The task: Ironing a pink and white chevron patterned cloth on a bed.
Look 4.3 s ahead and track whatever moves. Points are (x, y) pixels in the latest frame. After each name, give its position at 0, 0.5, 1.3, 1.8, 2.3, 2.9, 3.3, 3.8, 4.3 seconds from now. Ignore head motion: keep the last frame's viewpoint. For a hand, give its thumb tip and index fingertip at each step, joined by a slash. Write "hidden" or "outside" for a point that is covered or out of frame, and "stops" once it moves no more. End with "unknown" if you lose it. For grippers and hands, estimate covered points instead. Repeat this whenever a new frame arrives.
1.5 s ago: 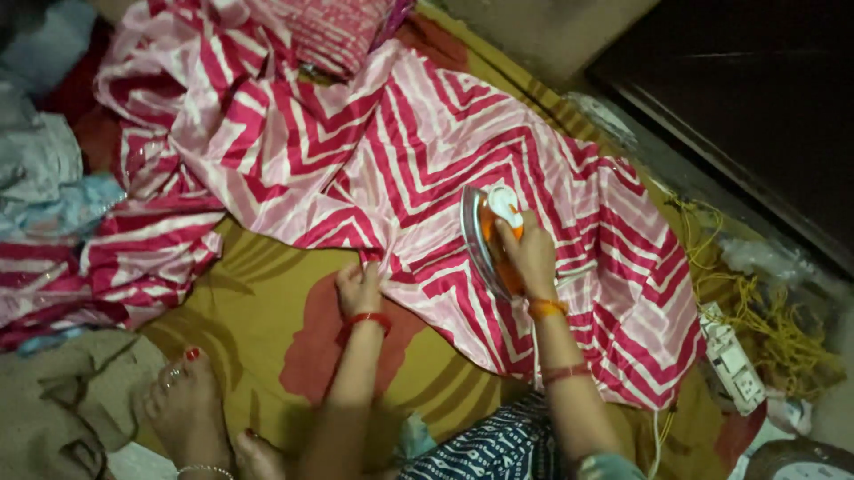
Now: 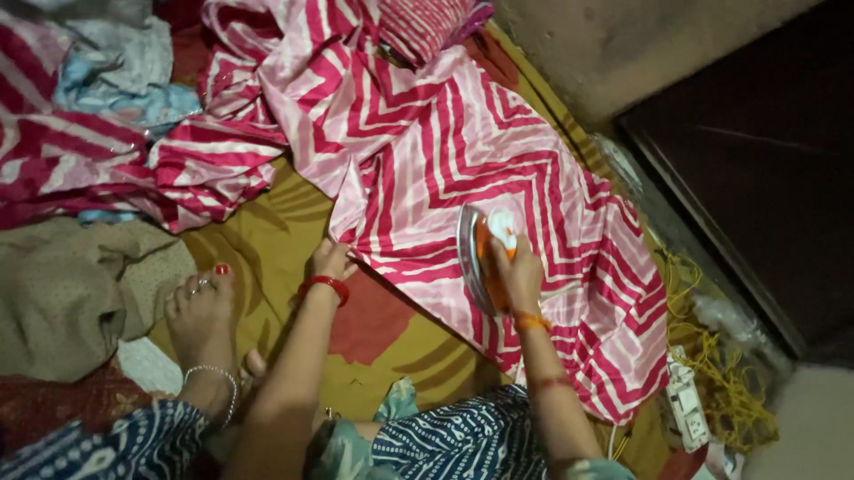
orange and white iron: (488, 256) (456, 316) (425, 312) (360, 249) (407, 291) (428, 249) (442, 260) (467, 257) (493, 254)
pink and white chevron cloth: (447, 200) (447, 202) (433, 196) (434, 187) stops
left hand: (345, 244)/(346, 235) (343, 222)/(345, 222) (280, 194)/(281, 191) (296, 203)/(268, 173) (352, 257)/(332, 229) (360, 260)/(342, 217) (388, 270)/(381, 235) (386, 276)/(392, 240) (378, 271)/(393, 244)
right hand: (493, 241)/(511, 243) (464, 322)/(479, 309) (433, 320)/(446, 300) (364, 246)/(389, 235) (411, 294)/(434, 289) (431, 228)/(452, 232) (446, 243)/(469, 251) (474, 238)/(494, 244) (498, 230)/(520, 232)

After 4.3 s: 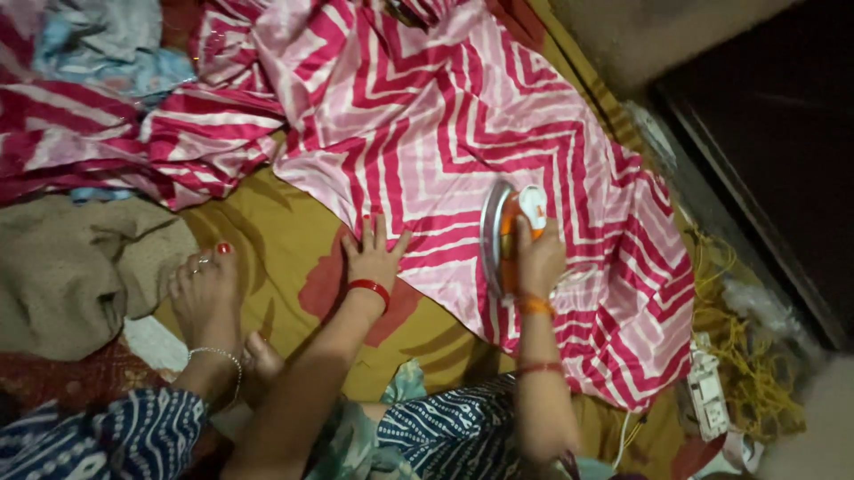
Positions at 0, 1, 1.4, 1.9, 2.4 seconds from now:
orange and white iron: (512, 240) (558, 247) (532, 292) (559, 264) (506, 299)
right hand: (518, 215)/(542, 216) (572, 224)/(590, 237) (545, 281)/(562, 287) (575, 248)/(592, 261) (518, 290)/(536, 300)

